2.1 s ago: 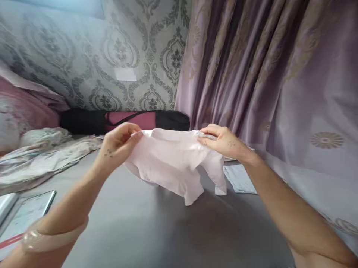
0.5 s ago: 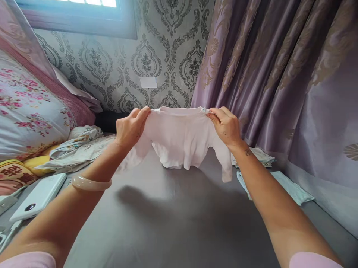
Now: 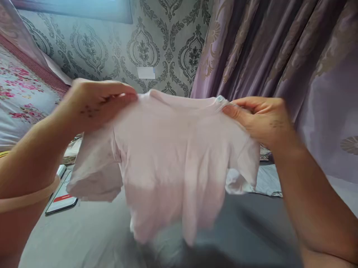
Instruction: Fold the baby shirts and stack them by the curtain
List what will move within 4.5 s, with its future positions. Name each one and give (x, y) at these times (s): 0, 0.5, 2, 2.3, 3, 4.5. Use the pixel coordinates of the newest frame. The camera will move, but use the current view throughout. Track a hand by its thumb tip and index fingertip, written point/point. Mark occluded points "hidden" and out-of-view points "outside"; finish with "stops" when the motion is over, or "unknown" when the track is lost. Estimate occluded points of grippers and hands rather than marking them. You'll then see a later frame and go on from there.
pale pink long-sleeved baby shirt: (176, 164) (172, 190) (173, 171) (172, 172) (172, 170) (173, 174)
right hand: (223, 111)/(222, 113) (188, 150)/(188, 152) (197, 155)/(200, 158) unknown

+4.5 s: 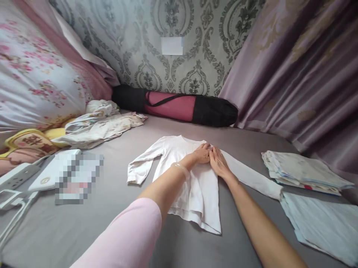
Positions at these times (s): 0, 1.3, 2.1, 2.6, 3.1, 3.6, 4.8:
pale pink long-sleeved baby shirt: (189, 179) (187, 176) (185, 173) (184, 171) (185, 176) stops
left hand: (211, 156)/(218, 151) (119, 151)/(129, 148) (125, 139)/(123, 140) (125, 140)/(117, 138) (148, 200)/(141, 200) (150, 201)/(145, 203) (142, 194)/(148, 180)
right hand: (211, 151)/(212, 146) (205, 148)/(212, 142) (162, 142)/(167, 137) (163, 141)/(167, 135) (220, 197)/(218, 202) (213, 226)/(218, 226) (220, 215)/(223, 221)

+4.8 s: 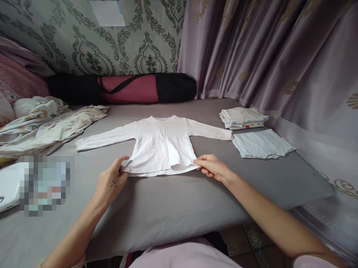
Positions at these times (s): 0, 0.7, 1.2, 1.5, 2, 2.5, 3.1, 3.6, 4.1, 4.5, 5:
left hand: (127, 171)/(129, 160) (120, 178)/(130, 176) (132, 178)/(145, 174) (126, 180)/(142, 175) (129, 177)/(140, 176) (149, 165)/(152, 161) (126, 140)/(130, 139) (124, 135)/(127, 136) (129, 137)/(133, 135) (176, 147)/(176, 151) (187, 144)/(187, 139)
right hand: (194, 161)/(197, 164) (202, 166)/(200, 165) (181, 172)/(179, 174) (187, 169)/(181, 174) (183, 169)/(182, 174) (181, 159)/(176, 154) (153, 148)/(150, 152) (127, 163)/(132, 148) (130, 190)/(123, 185) (196, 136)/(192, 136) (196, 135)/(193, 138)

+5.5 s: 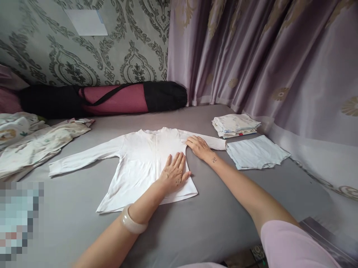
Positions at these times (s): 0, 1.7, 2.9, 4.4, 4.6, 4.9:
right hand: (189, 145)/(186, 146) (194, 194)/(192, 200) (221, 127)/(224, 128) (146, 127)/(147, 131) (153, 133)/(150, 132) (144, 141)/(148, 134)

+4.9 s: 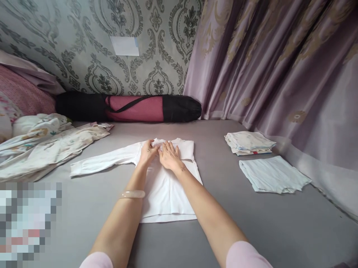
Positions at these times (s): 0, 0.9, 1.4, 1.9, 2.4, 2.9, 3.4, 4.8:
left hand: (158, 146)/(155, 141) (153, 149)/(156, 148) (154, 148)/(156, 147) (167, 152)/(162, 145) (167, 152)/(152, 145) (167, 152)/(153, 144) (161, 151)/(155, 145) (81, 147)/(78, 150)
right hand: (160, 150)/(163, 144) (179, 151)/(186, 144) (182, 150)/(190, 144) (172, 152)/(178, 144) (179, 151)/(188, 144) (177, 145)/(182, 140) (167, 146)/(170, 138) (135, 150)/(141, 143)

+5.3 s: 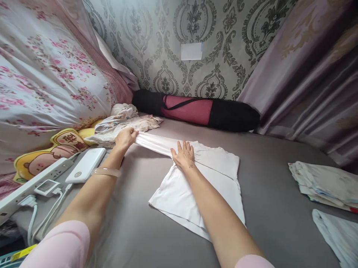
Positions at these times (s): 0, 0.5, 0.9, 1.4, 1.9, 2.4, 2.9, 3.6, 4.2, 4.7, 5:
left hand: (138, 131)/(135, 134) (169, 120)/(165, 124) (213, 140)/(210, 145) (181, 143)/(182, 137) (186, 152)/(187, 142) (184, 151)/(187, 143) (195, 148)/(195, 144) (200, 155)/(191, 146) (199, 162)/(196, 150) (182, 202)/(187, 184) (162, 215)/(170, 196)
right hand: (172, 149)/(179, 142) (180, 147)/(182, 140) (219, 152)/(207, 154) (216, 154)/(214, 152) (226, 160)/(223, 158) (237, 167)/(234, 163) (191, 160)/(193, 147) (205, 161)/(211, 154) (221, 176)/(227, 164) (214, 241)/(204, 215) outside/(218, 257)

